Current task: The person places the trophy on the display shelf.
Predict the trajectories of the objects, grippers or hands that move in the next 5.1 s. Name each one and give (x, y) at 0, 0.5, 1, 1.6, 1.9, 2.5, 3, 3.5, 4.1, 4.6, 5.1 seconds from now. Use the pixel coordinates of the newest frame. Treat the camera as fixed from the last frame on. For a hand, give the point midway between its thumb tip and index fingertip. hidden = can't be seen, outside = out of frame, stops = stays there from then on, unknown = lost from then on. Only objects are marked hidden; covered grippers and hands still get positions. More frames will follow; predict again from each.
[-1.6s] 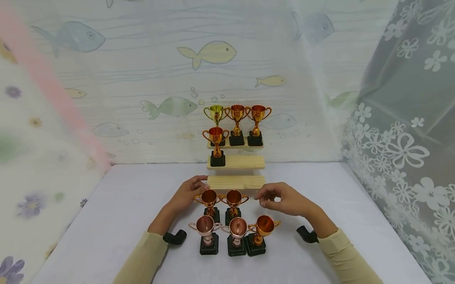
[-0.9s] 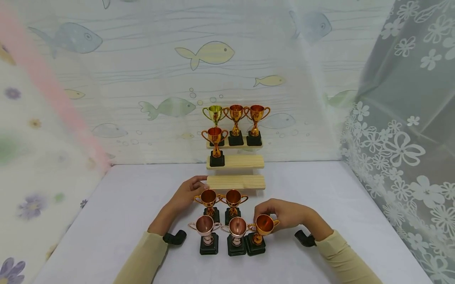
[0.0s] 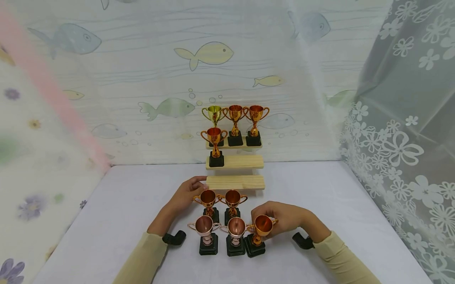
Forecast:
orange-gold trophy with black base: (259, 235) (263, 231) (267, 219) (264, 189) (261, 177) (250, 155) (242, 150) (237, 148) stops
right hand: (258, 237) (261, 231) (264, 219) (261, 190) (257, 179) (247, 156) (239, 150) (235, 149) (233, 148) (243, 157) (244, 174)

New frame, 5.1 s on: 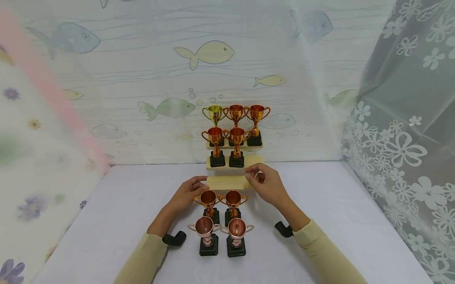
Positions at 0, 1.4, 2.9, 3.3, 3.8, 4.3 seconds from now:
orange-gold trophy with black base: (233, 207) (233, 207) (243, 185) (251, 172) (258, 158) (258, 151)
right hand: (245, 175) (230, 211) (241, 186) (248, 174) (255, 159) (255, 153)

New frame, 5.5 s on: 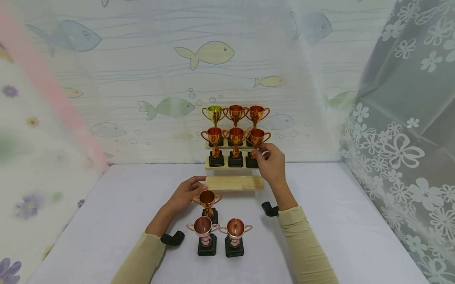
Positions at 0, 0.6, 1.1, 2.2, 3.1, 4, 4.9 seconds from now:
rose-pink trophy with black base: (235, 237) (235, 237) (235, 237) (235, 237) (235, 237) (236, 234) (237, 199)
right hand: (253, 149) (252, 148) (255, 155) (238, 208) (232, 237) (231, 234) (234, 200)

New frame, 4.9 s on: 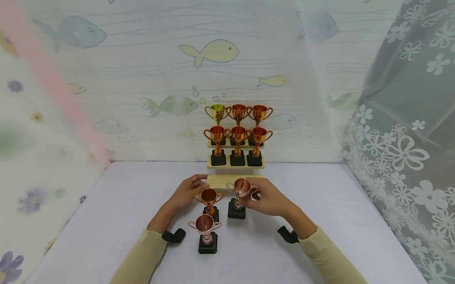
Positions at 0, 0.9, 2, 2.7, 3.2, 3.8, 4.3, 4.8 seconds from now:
rose-pink trophy with black base: (239, 198) (228, 175) (219, 168) stops
right hand: (236, 198) (227, 178) (217, 170) (216, 171) (221, 175) (218, 197) (206, 207) (204, 205)

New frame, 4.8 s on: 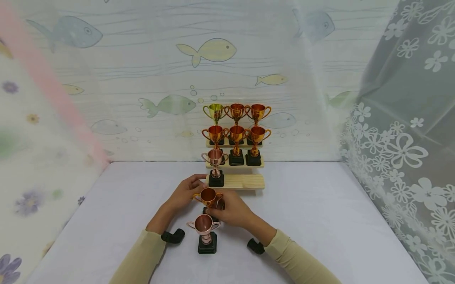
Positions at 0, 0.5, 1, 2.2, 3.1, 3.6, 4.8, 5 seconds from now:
orange-gold trophy with black base: (209, 205) (211, 204) (217, 195) (237, 175) (238, 171) (236, 169) stops
right hand: (203, 205) (206, 203) (214, 196) (234, 175) (237, 174) (236, 173) (233, 187) (220, 199)

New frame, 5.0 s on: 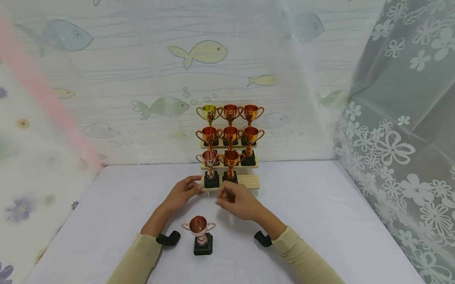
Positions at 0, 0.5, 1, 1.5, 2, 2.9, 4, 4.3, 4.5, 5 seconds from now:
rose-pink trophy with black base: (200, 235) (200, 235) (200, 235) (204, 233) (219, 220) (240, 192) (252, 171) stops
right hand: (215, 200) (202, 232) (198, 235) (202, 233) (213, 220) (238, 192) (250, 172) stops

